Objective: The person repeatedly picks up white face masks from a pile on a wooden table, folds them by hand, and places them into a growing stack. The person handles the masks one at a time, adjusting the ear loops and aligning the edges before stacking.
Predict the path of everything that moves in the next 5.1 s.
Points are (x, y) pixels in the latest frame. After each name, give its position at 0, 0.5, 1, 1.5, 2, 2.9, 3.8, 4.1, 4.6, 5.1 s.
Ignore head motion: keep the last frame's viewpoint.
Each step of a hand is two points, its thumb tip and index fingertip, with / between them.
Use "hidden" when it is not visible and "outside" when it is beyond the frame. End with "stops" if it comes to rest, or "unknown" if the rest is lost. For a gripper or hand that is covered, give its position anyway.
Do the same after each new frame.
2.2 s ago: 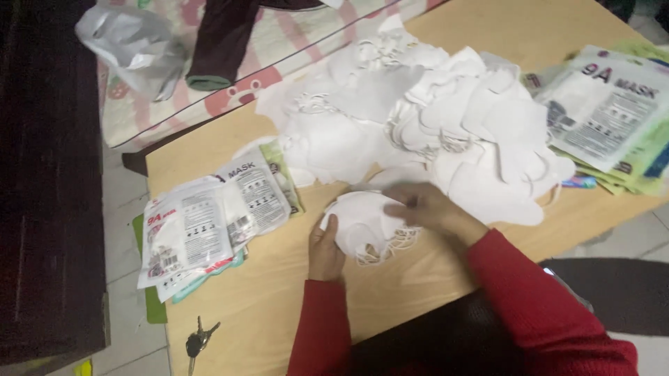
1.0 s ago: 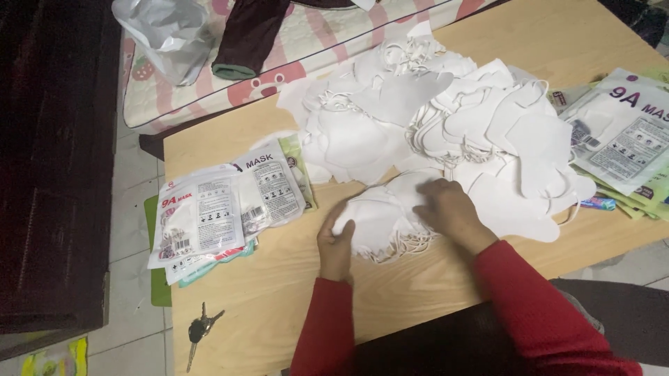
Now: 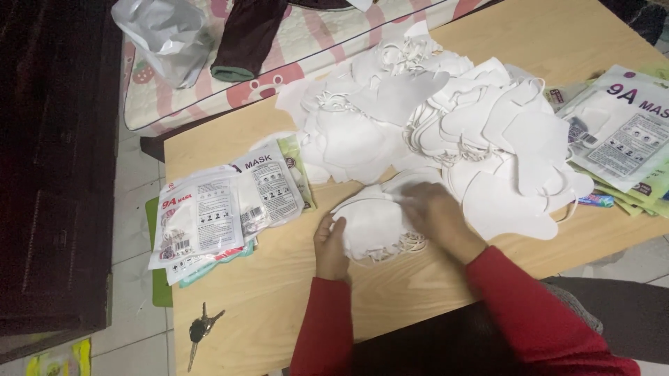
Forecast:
white face mask: hidden (410, 194) (371, 221) (367, 220) hidden hidden hidden hidden hidden hidden
white face mask: hidden hidden hidden (413, 193) (384, 198) (369, 220) hidden hidden hidden hidden
white face mask: hidden hidden hidden hidden hidden (409, 189) (368, 219) (369, 222) hidden hidden
white face mask: hidden hidden hidden hidden hidden hidden hidden (409, 194) (416, 175) (372, 218)
left hand: (339, 219)/(339, 220) (342, 223)/(342, 207) (351, 220)/(350, 211) (336, 218)/(338, 215) (336, 216)/(346, 210) (343, 218)/(342, 219) (342, 217)/(343, 212) (342, 218)/(343, 214) (345, 218)/(336, 201) (348, 218)/(350, 212)
right hand: (404, 207)/(400, 194) (426, 200)/(424, 193) (381, 230)/(376, 221) (426, 197)/(433, 176) (407, 193)/(413, 174) (408, 203)/(416, 183) (404, 195)/(404, 187) (420, 202)/(436, 173) (441, 169)/(444, 163) (407, 197)/(408, 190)

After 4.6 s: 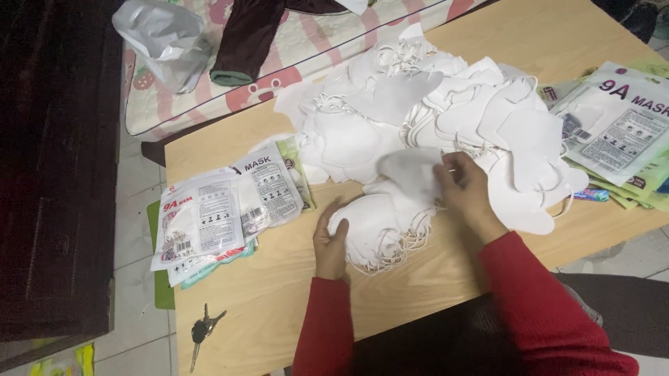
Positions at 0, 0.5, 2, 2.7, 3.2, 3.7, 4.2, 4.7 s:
white face mask: (412, 174) (370, 218) hidden hidden hidden hidden hidden hidden
white face mask: hidden hidden hidden hidden (408, 194) (382, 207) (372, 212) hidden
white face mask: hidden hidden hidden hidden hidden hidden (412, 194) (419, 178)
left hand: (343, 219)/(333, 202) (346, 219)/(348, 213) (349, 214)/(353, 214) (343, 219)/(340, 209) (347, 220)/(321, 200) (337, 217)/(348, 211) (342, 219)/(343, 214) (348, 222)/(353, 212)
right hand: (437, 168)/(439, 163) (404, 197)/(404, 190) (401, 198)/(399, 196) (406, 191)/(410, 183) (424, 184)/(428, 175) (403, 194)/(405, 183) (418, 196)/(428, 174) (441, 162)/(446, 156)

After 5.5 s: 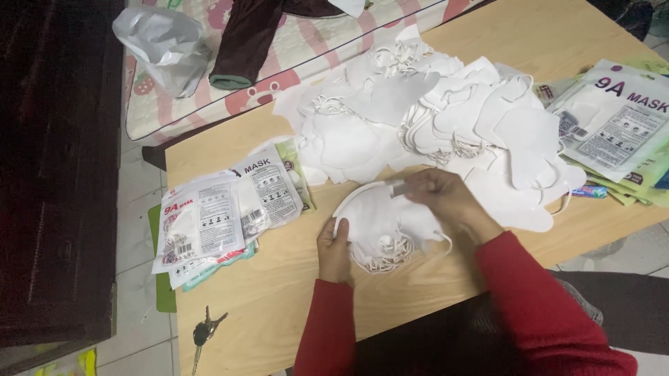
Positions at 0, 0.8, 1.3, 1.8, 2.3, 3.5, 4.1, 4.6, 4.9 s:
stack of white face masks: (373, 234) (377, 229) (378, 225) (378, 224) (377, 229) (353, 224) (413, 177) (407, 180) (403, 187)
small stack of white face masks: hidden hidden hidden hidden hidden hidden (320, 221) (331, 238) (341, 236)
white face mask: hidden hidden (412, 194) (411, 171) (377, 222) hidden hidden hidden hidden
white face mask: hidden hidden hidden hidden hidden hidden hidden (403, 182) (387, 201)
left hand: (341, 221)/(348, 218) (349, 221)/(351, 216) (354, 222)/(357, 213) (355, 222)/(359, 214) (354, 220)/(353, 212) (321, 222)/(318, 215) (302, 221)/(298, 216) (312, 234)/(290, 205) (323, 231)/(291, 211)
right hand: (411, 194)/(412, 180) (410, 184)/(411, 172) (427, 174)/(430, 172) (431, 171)/(430, 162) (402, 187)/(403, 181) (362, 227)/(368, 191) (386, 223)/(394, 191) (409, 206)/(408, 198) (399, 228)/(394, 220)

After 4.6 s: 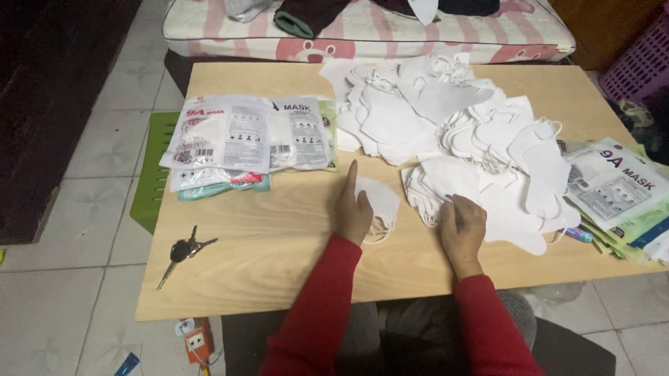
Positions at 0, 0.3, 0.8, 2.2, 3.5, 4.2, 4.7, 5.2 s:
small stack of white face masks: (378, 205) (382, 209) (383, 220) (387, 219) (387, 223) (389, 225) (385, 226) (393, 225)
white face mask: (450, 183) (440, 189) (394, 211) hidden hidden hidden hidden hidden
white face mask: hidden hidden hidden hidden hidden (439, 190) (395, 214) hidden
left hand: (362, 195)/(353, 163) (367, 199)/(345, 171) (373, 211)/(348, 180) (377, 212)/(379, 208) (371, 210)/(374, 204) (371, 210)/(375, 203) (371, 209)/(377, 209) (381, 203)/(379, 203)
right hand: (447, 204)/(448, 198) (443, 215)/(441, 207) (415, 226)/(415, 216) (398, 232)/(397, 229) (436, 200)/(439, 190) (446, 200)/(445, 196) (391, 235)/(398, 229) (405, 220)/(409, 208)

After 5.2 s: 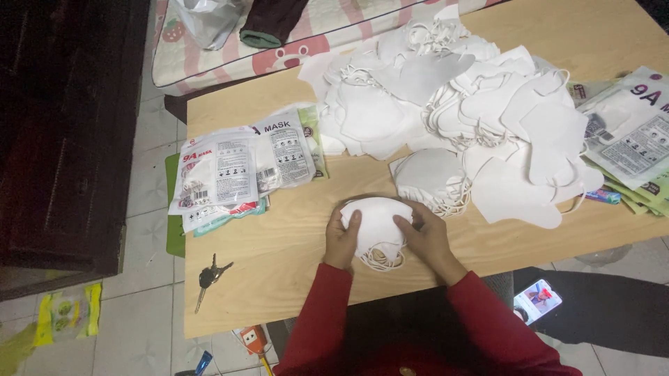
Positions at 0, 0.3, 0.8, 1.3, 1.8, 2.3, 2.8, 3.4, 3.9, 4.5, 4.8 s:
small stack of white face masks: (377, 228) (378, 229) (377, 221) (371, 226) (381, 223) (372, 218) (363, 209) (380, 211) (383, 212) (379, 219) (378, 224)
white face mask: hidden hidden (432, 173) (389, 201) (384, 206) hidden hidden hidden hidden hidden hidden
white face mask: hidden hidden hidden hidden (428, 172) (378, 202) (345, 201) (382, 205) hidden hidden hidden
white face mask: hidden hidden hidden hidden hidden hidden hidden hidden (430, 175) (433, 187) (390, 217)
left hand: (357, 209)/(357, 208) (360, 216)/(359, 210) (358, 208)/(358, 202) (354, 208)/(362, 202) (364, 210)/(363, 204) (357, 214)/(354, 202) (332, 208)/(342, 198) (366, 212)/(360, 198) (371, 219)/(370, 208) (364, 218)/(364, 208) (361, 217)/(371, 213)
right hand: (392, 218)/(397, 201) (399, 218)/(400, 203) (436, 192)/(434, 184) (393, 219)/(391, 213) (434, 198)/(430, 189) (379, 229)/(374, 222) (381, 216)/(402, 187) (437, 188)/(455, 167) (445, 188)/(449, 181) (445, 200)/(443, 199) (401, 230)/(400, 230)

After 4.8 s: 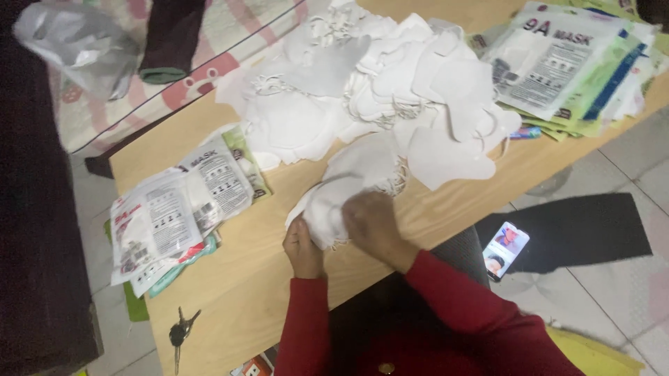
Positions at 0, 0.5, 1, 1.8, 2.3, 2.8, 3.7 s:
white face mask: hidden (358, 156) (359, 154) (349, 161) (330, 213) (320, 213) hidden
white face mask: hidden hidden hidden hidden hidden (357, 162) (308, 209)
left hand: (302, 217)/(312, 209) (313, 215)/(288, 199) (312, 207)/(312, 202) (304, 205)/(310, 204) (311, 218)/(309, 212) (301, 220)/(298, 212) (292, 223)/(271, 207)
right hand: (346, 215)/(346, 215) (362, 173)/(366, 161) (367, 167)/(365, 170) (367, 171)/(363, 175) (353, 202)/(348, 199) (377, 177)/(373, 170) (367, 193)/(360, 177)

